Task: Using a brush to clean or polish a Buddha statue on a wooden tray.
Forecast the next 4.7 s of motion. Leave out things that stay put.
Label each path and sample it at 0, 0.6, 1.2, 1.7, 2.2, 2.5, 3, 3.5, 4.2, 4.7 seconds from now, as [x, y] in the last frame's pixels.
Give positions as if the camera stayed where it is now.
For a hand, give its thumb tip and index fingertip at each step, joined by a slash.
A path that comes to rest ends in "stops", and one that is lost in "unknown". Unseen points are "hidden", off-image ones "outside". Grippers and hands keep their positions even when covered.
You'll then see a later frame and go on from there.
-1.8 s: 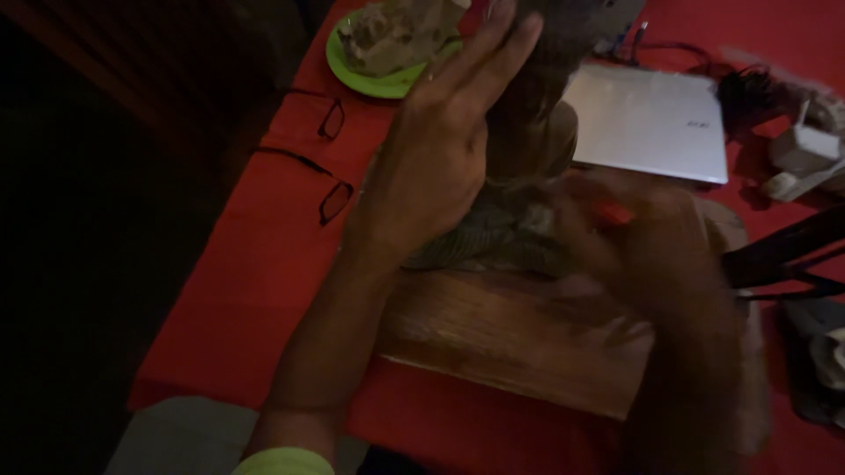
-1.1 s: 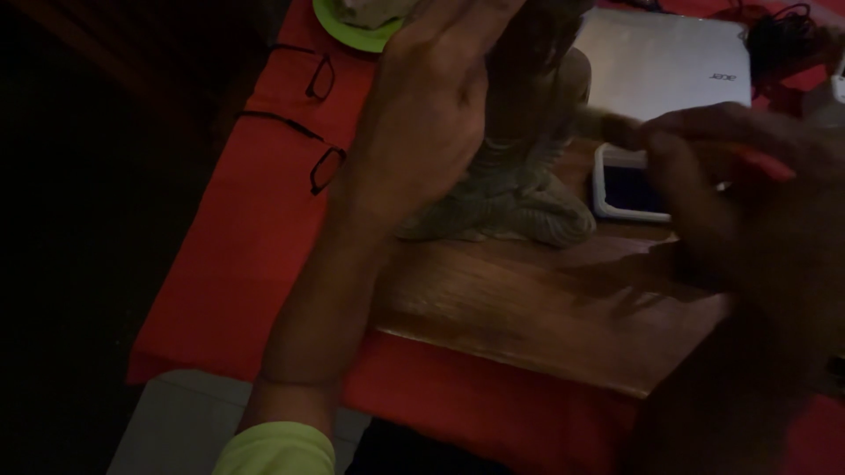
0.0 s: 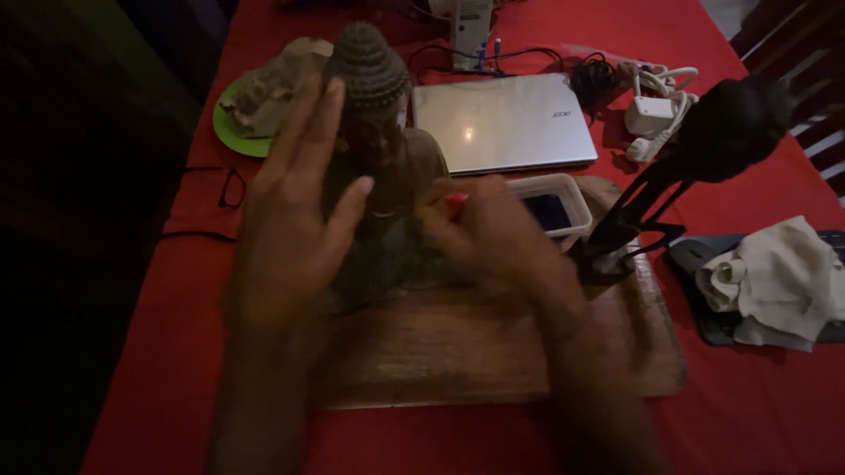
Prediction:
wooden paintbrush with red tip: [441, 201] [459, 201] [455, 228] [438, 237] [459, 216] [471, 193] [466, 200] [450, 204] [504, 189] [510, 179]
left hand: [366, 181]/[333, 78] [355, 251]/[347, 214] [353, 243]/[342, 223] [353, 243]/[342, 215] [338, 236]/[342, 210] [338, 243]/[343, 216] [354, 227]/[347, 220] [349, 230]/[342, 222] [328, 225]/[325, 222] [322, 224]/[320, 218]
right hand: [425, 218]/[423, 205] [438, 211]/[442, 192] [430, 230]/[431, 218] [420, 249]/[412, 227] [435, 219]/[446, 201] [437, 205]/[453, 202] [445, 211]/[464, 190] [428, 195]/[452, 187] [466, 183]/[459, 177] [493, 170]/[479, 170]

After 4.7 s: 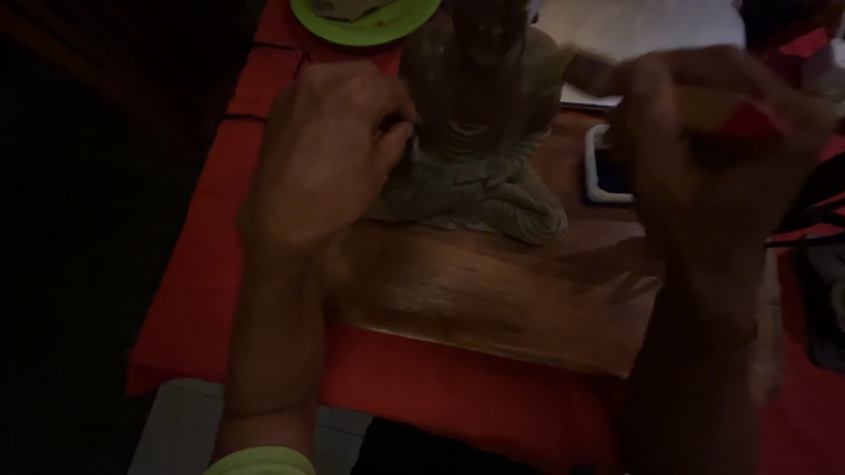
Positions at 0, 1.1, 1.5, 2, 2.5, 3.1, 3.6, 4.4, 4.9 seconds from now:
wooden paintbrush with red tip: [673, 100] [598, 116] [532, 135] [504, 138] [480, 154] [650, 90] [635, 111] [625, 109] [676, 177]
seated Buddha statue: [475, 106] [475, 106] [475, 106] [475, 106] [475, 106] [475, 106] [475, 106] [489, 122] [474, 145]
left hand: [403, 122]/[402, 114] [419, 116]/[417, 106] [413, 113]/[413, 106] [407, 106]/[418, 93] [416, 114]/[423, 98] [485, 110]/outside [519, 99]/outside outside [476, 99]/[433, 25]
right hand: [654, 83]/[629, 81] [569, 103]/[586, 112] [504, 139]/[516, 136] [484, 140]/[489, 137] [482, 168]/[501, 155] [633, 51]/[626, 56] [620, 73]/[616, 78] [628, 78]/[621, 82] [660, 129]/[635, 139]

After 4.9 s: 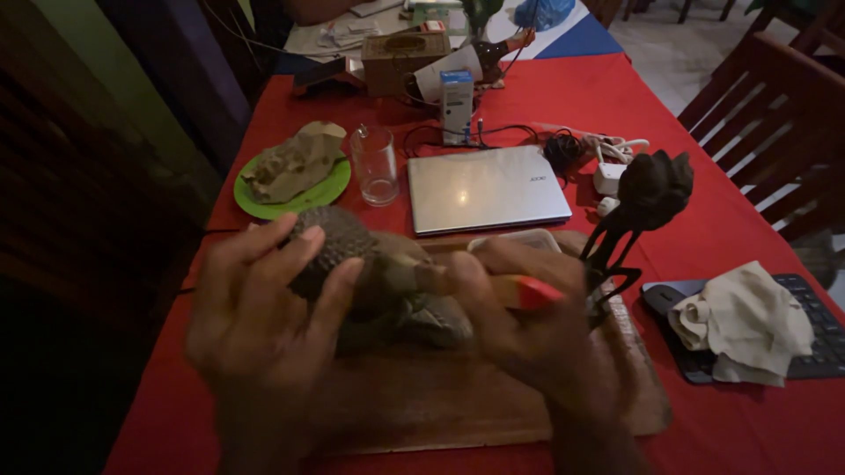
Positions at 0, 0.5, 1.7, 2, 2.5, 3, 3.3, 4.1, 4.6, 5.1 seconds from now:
wooden paintbrush with red tip: [475, 284] [473, 252] [533, 239] [493, 239] [489, 247] [427, 280] [414, 307] [393, 295] [416, 281] [412, 275]
seated Buddha statue: [370, 284] [374, 278] [372, 283] [357, 283] [351, 277] [358, 258] [357, 257] [361, 250] [369, 256] [370, 251]
left hand: [351, 264]/[312, 237] [354, 259]/[321, 217] [374, 293]/[354, 256] [332, 292]/[307, 253] [343, 289]/[312, 252] [343, 236]/[319, 198] [343, 243]/[313, 207] [352, 186]/[330, 148] [367, 167]/[350, 129] [339, 216]/[326, 177]
right hand: [455, 261]/[449, 267] [463, 233]/[463, 243] [555, 211]/[527, 245] [491, 211]/[482, 224] [466, 226]/[462, 238] [408, 257]/[409, 252] [396, 325]/[407, 317] [379, 294]/[391, 288] [395, 293]/[395, 275] [397, 293]/[396, 262]

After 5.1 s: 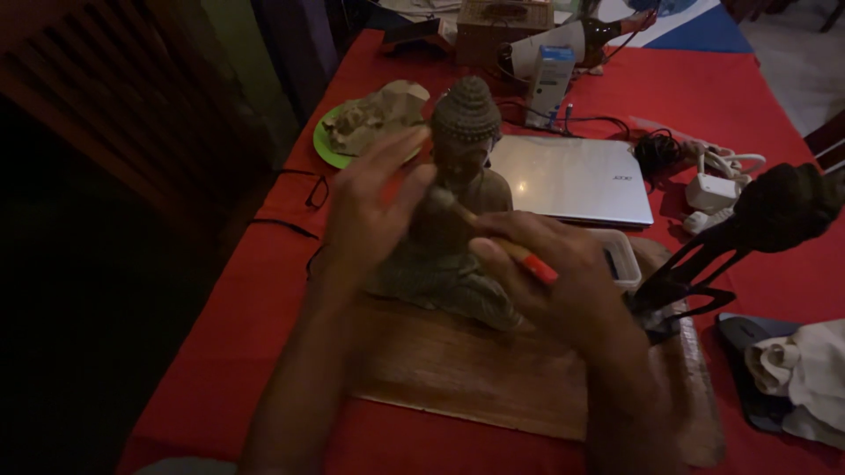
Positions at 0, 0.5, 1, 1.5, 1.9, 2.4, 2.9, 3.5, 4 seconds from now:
wooden paintbrush with red tip: [491, 235] [455, 233] [469, 256] [466, 255] [472, 251] [479, 233] [479, 251] [474, 264] [518, 246]
left hand: [428, 169]/[423, 130] [418, 180]/[399, 158] [405, 159]/[417, 163] [384, 150]/[400, 155] [406, 159]/[409, 153] [410, 243]/[393, 210] [404, 235]/[396, 225] stops
right hand: [475, 248]/[477, 220] [447, 252]/[449, 223] [464, 262]/[469, 250] [453, 270]/[454, 255] [460, 263]/[461, 252] [467, 239]/[460, 223] [472, 250]/[470, 235] [467, 269]/[473, 252] [498, 242]/[514, 232]

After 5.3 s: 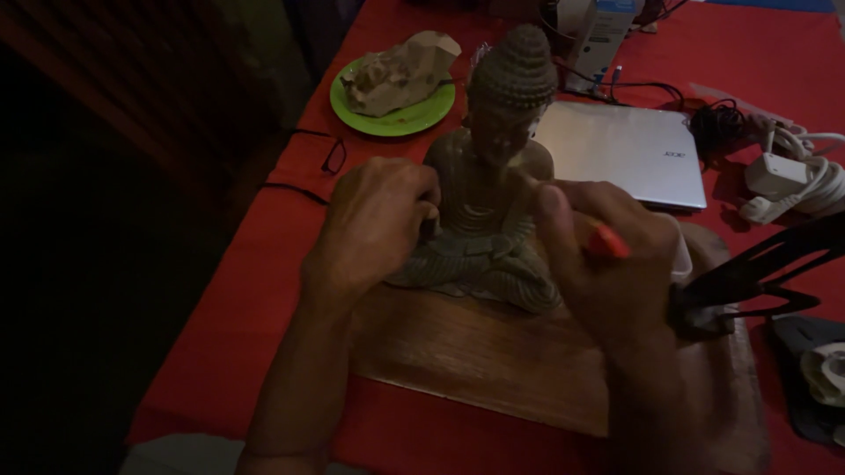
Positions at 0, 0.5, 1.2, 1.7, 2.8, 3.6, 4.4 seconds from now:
wooden paintbrush with red tip: [570, 214] [565, 221] [609, 220] [619, 212] [593, 234] [616, 202] [552, 220]
right hand: [547, 190]/[548, 186] [557, 189]/[552, 185] [580, 202]/[584, 196] [636, 208]/[623, 191] [571, 225]/[570, 209] [594, 187]/[596, 180] [540, 201]/[547, 193]

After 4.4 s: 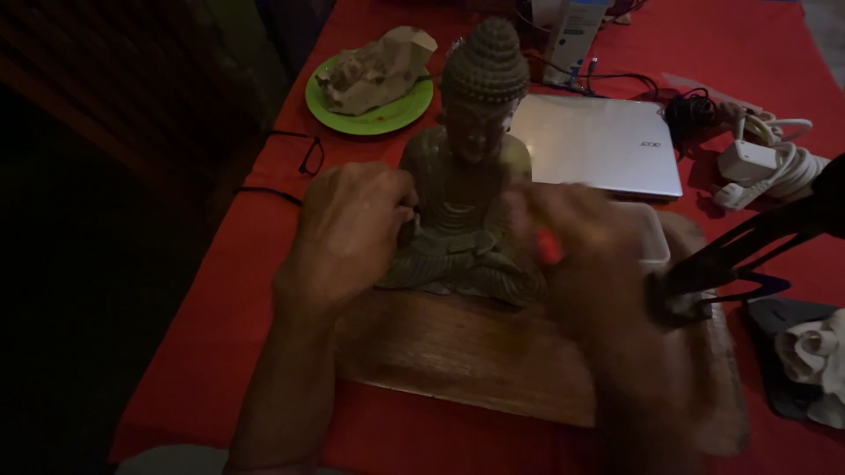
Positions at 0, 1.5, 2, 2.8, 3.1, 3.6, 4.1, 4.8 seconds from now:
wooden paintbrush with red tip: [531, 218] [461, 234] [477, 250] [463, 246] [587, 208] [587, 207] [478, 222] [495, 227]
left hand: [407, 205]/[402, 207] [404, 204]/[400, 213] [404, 204]/[401, 211] [408, 207]/[402, 209] [410, 194]/[408, 201] [397, 207]/[400, 214] [407, 192]/[386, 221] [404, 197]/[393, 218]
right hand: [518, 199]/[525, 191] [459, 243]/[456, 223] [460, 249]/[469, 242] [458, 245]/[467, 238] [556, 196]/[544, 196] [558, 190]/[557, 193] [461, 222]/[463, 214] [481, 223]/[484, 221]

